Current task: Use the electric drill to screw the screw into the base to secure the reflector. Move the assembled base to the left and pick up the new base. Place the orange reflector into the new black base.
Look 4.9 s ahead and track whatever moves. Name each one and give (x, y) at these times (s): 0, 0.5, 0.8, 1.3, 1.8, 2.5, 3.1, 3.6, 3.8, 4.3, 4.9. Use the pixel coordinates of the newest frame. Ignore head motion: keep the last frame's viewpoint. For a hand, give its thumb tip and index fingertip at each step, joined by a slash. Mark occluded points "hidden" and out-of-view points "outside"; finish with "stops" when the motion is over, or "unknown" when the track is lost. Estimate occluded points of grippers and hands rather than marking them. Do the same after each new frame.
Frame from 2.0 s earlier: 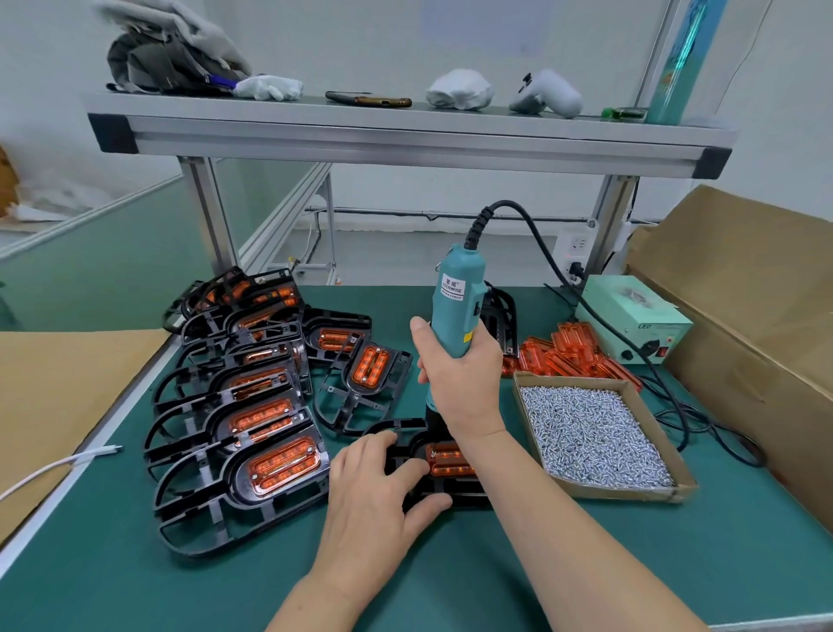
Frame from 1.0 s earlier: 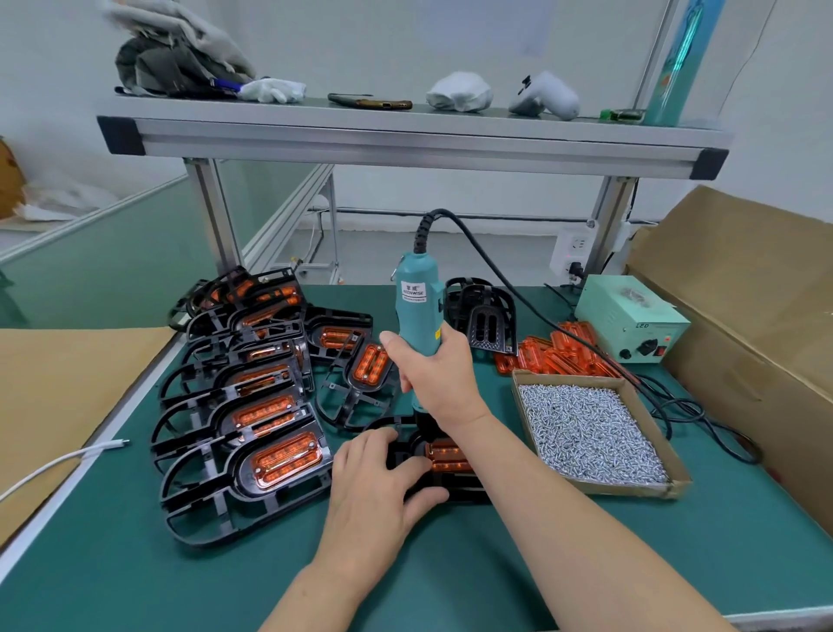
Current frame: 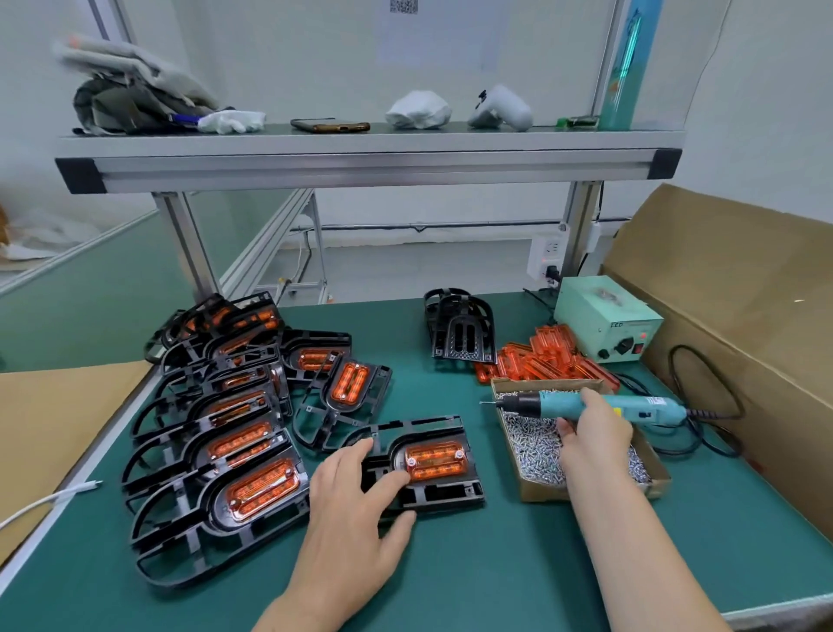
black base with orange reflector: (404, 466) (329, 355) (327, 354) (336, 361) stops
black plastic base: (463, 328) (463, 328) (463, 328) (464, 322) (462, 322) (444, 377) (410, 433) (411, 475) (412, 479) (409, 481) (413, 487)
orange reflector: hidden hidden hidden hidden hidden hidden hidden hidden hidden (474, 351) (431, 412)
left hand: (409, 517)/(408, 479) (354, 371)/(335, 362) (355, 372)/(323, 359) (361, 384)/(329, 361) (357, 400)/(335, 380) (445, 443)/(383, 341) (438, 485)/(386, 387) (426, 520)/(404, 431) (425, 521)/(406, 432) (412, 474)/(399, 415) (413, 433)/(408, 382)
right hand: (578, 387)/(590, 399) (569, 416)/(585, 403) (569, 403)/(587, 389) (461, 366)/(445, 355) (470, 375)/(469, 352) (491, 362)/(475, 351) (496, 349)/(491, 342) (500, 357)/(514, 354) (513, 361)/(528, 341) (476, 342)/(473, 337) (422, 399)/(414, 395)

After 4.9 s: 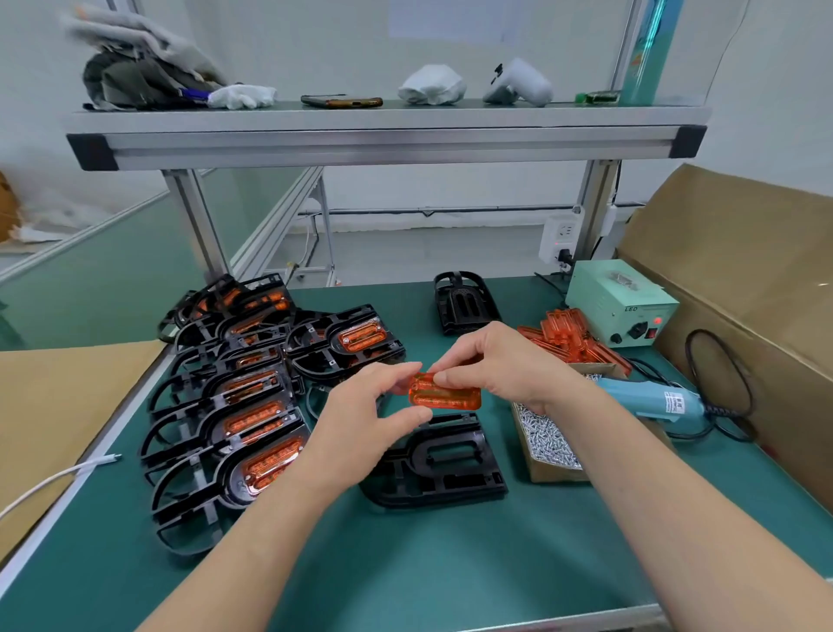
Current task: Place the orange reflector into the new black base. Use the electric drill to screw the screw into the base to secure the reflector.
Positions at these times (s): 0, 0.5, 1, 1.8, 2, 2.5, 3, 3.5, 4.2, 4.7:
teal electric drill: (617, 396) (617, 396) (617, 396) (617, 396) (617, 396) (616, 395) (651, 358) (655, 344) (662, 347) (666, 351)
orange reflector: (444, 392) (456, 403) (458, 439) (463, 451) stops
left hand: (425, 413)/(420, 362) (438, 422)/(432, 386) (424, 431)/(418, 394) (445, 445)/(446, 444) (446, 442)/(446, 444) (446, 431)/(437, 442) (553, 430)/(558, 421) (558, 423)/(563, 429) (519, 427)/(528, 430) (532, 465)/(527, 460)
right hand: (434, 379)/(427, 376) (440, 386)/(437, 383) (456, 419)/(455, 420) (456, 423)/(454, 421) (512, 369)/(508, 370) (589, 379)/(581, 387) (628, 327)/(629, 341) (627, 312)/(637, 326) (625, 313)/(635, 323) (637, 311)/(634, 324)

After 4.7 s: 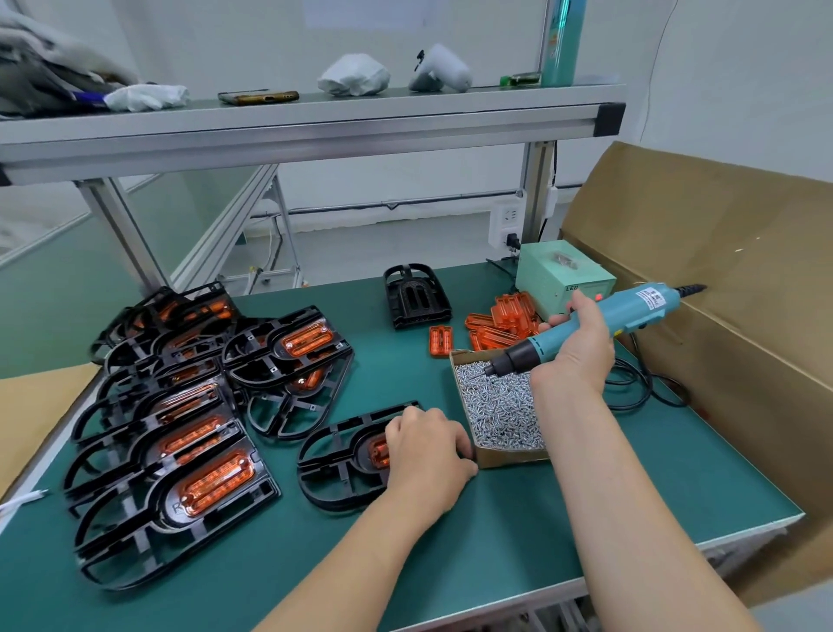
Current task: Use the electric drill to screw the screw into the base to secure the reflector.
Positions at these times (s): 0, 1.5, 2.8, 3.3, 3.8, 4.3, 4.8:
teal electric drill: (586, 328) (530, 342) (456, 318) (426, 322) (411, 324) (418, 300) (533, 280)
left hand: (479, 452)/(474, 448) (413, 442)/(406, 399) (436, 474)/(408, 454) (435, 479)/(405, 459) (433, 488)/(405, 464) (437, 487)/(410, 463) (494, 416)/(493, 415)
right hand: (566, 291)/(569, 303) (506, 303)/(519, 318) (421, 302)/(436, 312) (394, 309)/(405, 320) (378, 321)/(396, 331) (375, 300)/(393, 314) (498, 260)/(510, 289)

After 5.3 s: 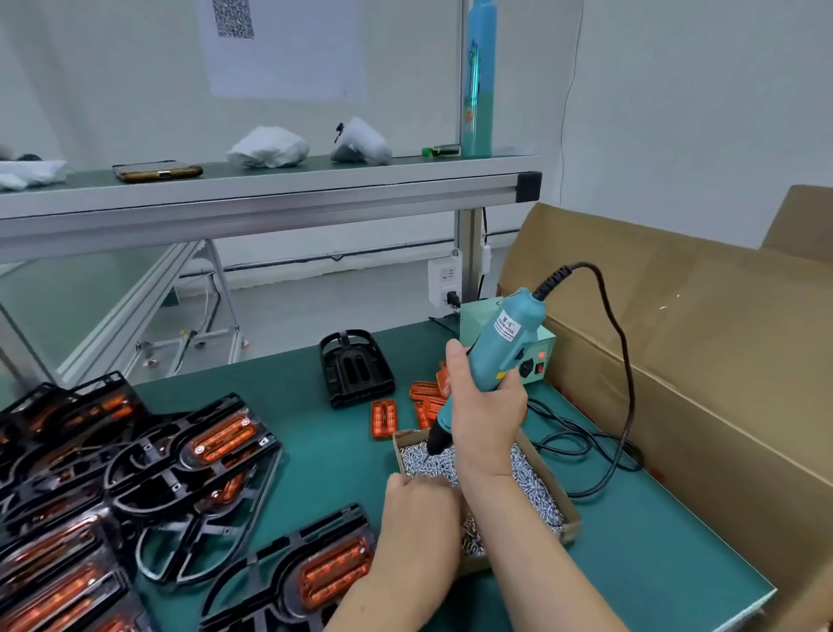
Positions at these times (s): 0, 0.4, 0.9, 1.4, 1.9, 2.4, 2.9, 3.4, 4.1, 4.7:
teal electric drill: (488, 365) (485, 362) (472, 364) (410, 376) (383, 406) (381, 415) (394, 414) (394, 415) (391, 423) (386, 416)
left hand: (443, 510)/(449, 519) (440, 507)/(438, 507) (428, 522)/(430, 521) (312, 509)/(318, 506) (273, 526)/(276, 522) (259, 526)/(266, 524) (258, 536)/(262, 527) (263, 535)/(258, 526) (259, 543)/(264, 543) (263, 566)/(269, 552)
right hand: (452, 343)/(464, 365) (447, 340)/(461, 367) (432, 340)/(449, 364) (366, 346)/(387, 368) (349, 367)/(363, 386) (354, 371)/(363, 391) (369, 373)/(381, 386) (371, 374)/(379, 387) (371, 382)/(374, 400) (356, 378)/(364, 393)

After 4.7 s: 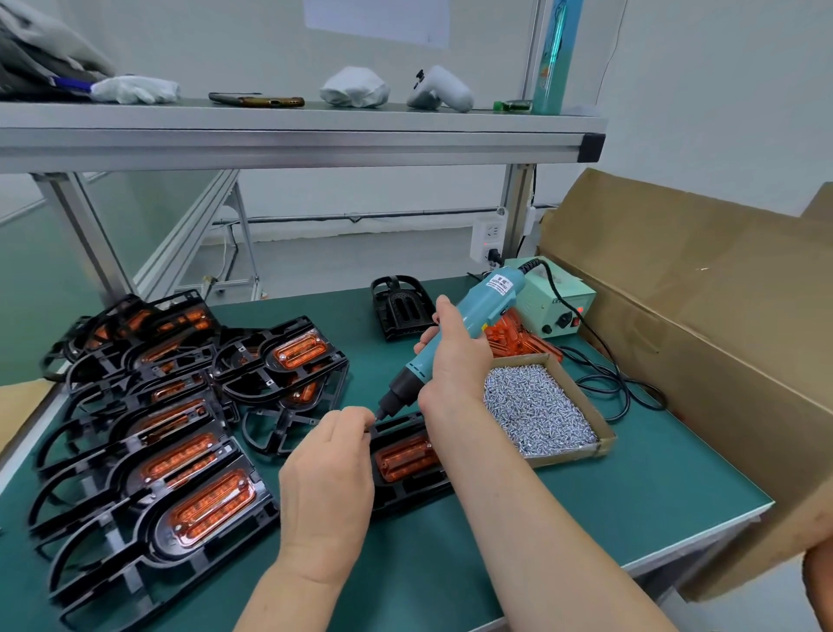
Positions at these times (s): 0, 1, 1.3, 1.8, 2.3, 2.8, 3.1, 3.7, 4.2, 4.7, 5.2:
teal electric drill: (458, 336) (423, 312) (427, 313) (423, 317) (425, 300) (379, 322) (371, 330) (349, 338) (336, 347) (335, 349) (521, 324)
black plastic base: (380, 468) (380, 468) (380, 468) (380, 468) (373, 469) (371, 476) (370, 475) (367, 476) (367, 477) (367, 478) (376, 473)
left hand: (361, 440)/(368, 427) (362, 450)/(359, 416) (363, 451)/(363, 405) (363, 450)/(365, 401) (397, 483)/(340, 419) (400, 509)/(357, 446) (401, 510)/(358, 445) (399, 508)/(357, 443) (399, 509)/(358, 443) (398, 508)/(358, 440) (402, 514)/(359, 443)
right hand: (436, 301)/(438, 316) (386, 290)/(404, 306) (391, 288)/(406, 304) (387, 295)/(403, 310) (385, 283)/(402, 296) (337, 316)/(357, 329) (329, 326)/(351, 338) (308, 336)/(332, 343) (298, 356)/(317, 356) (292, 359)/(320, 363) (521, 286)/(508, 309)

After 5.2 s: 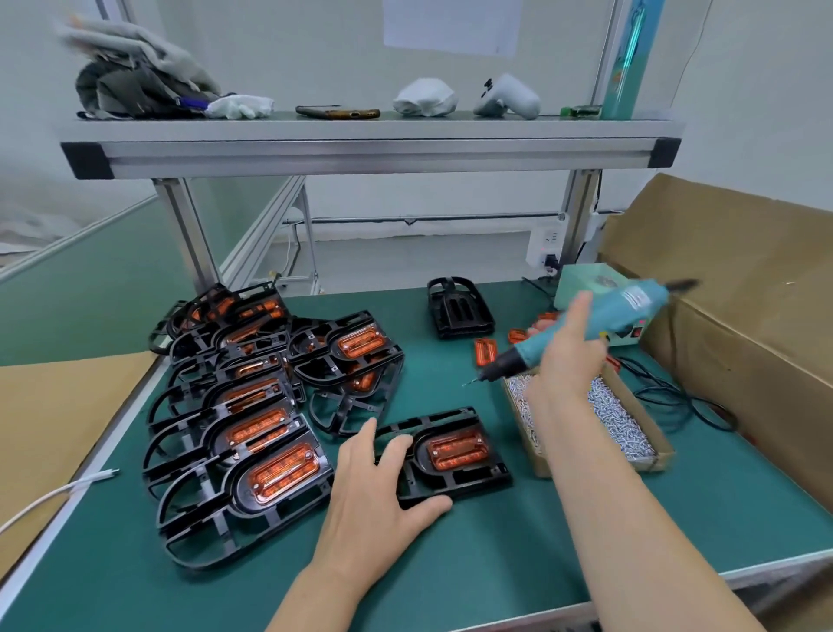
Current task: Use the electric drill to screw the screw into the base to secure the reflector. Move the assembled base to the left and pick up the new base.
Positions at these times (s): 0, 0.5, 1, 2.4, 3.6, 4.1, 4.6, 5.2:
teal electric drill: (578, 330) (599, 391) (609, 394) stops
black plastic base: (427, 460) (422, 450) (397, 411) (384, 386) stops
orange reflector: (458, 451) (452, 441) (419, 399) (403, 377) stops
black plastic base: (459, 308) (459, 308) (459, 308) (461, 313) (441, 420) (432, 455) stops
left hand: (450, 500)/(412, 431) (448, 495)/(398, 427) (422, 446)/(374, 417) (421, 417)/(376, 387) (460, 474)/(400, 396) (459, 493)/(415, 443) (465, 489)/(424, 444) (468, 488)/(427, 444)
right hand: (581, 292)/(565, 314) (586, 373)/(598, 380) (559, 398)/(573, 390) (486, 337)/(475, 310) (483, 415)/(484, 425) (479, 437)/(487, 448) (509, 319)/(496, 322) (473, 353)/(496, 347)

